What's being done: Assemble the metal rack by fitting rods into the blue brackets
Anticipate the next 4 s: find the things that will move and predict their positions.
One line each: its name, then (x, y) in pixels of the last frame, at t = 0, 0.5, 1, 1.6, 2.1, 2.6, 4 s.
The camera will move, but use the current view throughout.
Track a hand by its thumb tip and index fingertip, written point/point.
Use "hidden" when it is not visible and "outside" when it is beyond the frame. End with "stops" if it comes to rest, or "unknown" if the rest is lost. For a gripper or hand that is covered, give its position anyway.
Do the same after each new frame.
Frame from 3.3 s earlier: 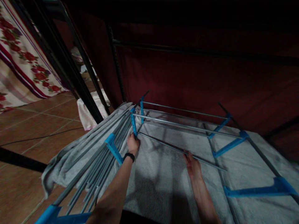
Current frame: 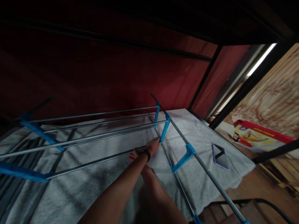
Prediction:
thin grey metal rod: (114, 157) (115, 156) (113, 154) (110, 155) (108, 155) stops
left hand: (154, 152)/(154, 149) (162, 145)/(158, 140) (159, 142)/(160, 141) (159, 143)/(159, 143) stops

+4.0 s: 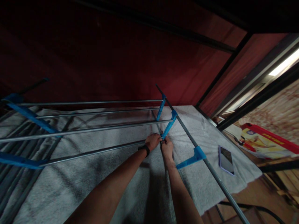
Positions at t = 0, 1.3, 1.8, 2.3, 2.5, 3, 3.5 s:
thin grey metal rod: (108, 149) (117, 151) (103, 157) (98, 163) stops
metal rack frame with blue brackets: (112, 127) (121, 124) (113, 125) (110, 125) (103, 126) (102, 126) (104, 124)
right hand: (165, 142)/(162, 136) (164, 142)/(164, 137) (163, 141)/(162, 137) (167, 137)/(171, 130) (172, 127)/(175, 119) (173, 122)/(172, 114) (173, 119)/(170, 115)

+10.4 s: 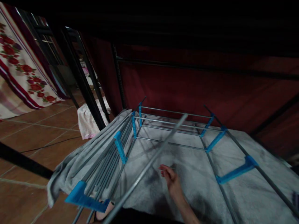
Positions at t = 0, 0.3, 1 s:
thin grey metal rod: hidden (163, 173) (165, 138)
right hand: (164, 172)/(161, 168) (174, 166)/(172, 162) (182, 134)/(183, 133)

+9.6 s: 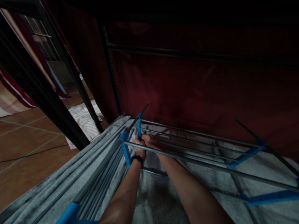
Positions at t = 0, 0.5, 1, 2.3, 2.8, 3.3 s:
thin grey metal rod: (182, 154) (182, 152) (182, 153) (177, 148) (177, 146) (184, 151)
metal rack frame with blue brackets: (192, 161) (190, 161) (190, 161) (176, 153) (176, 152) (189, 153)
right hand: (143, 138)/(141, 140) (143, 138)/(141, 140) (142, 138)/(142, 139) (235, 160)/(234, 154) unknown

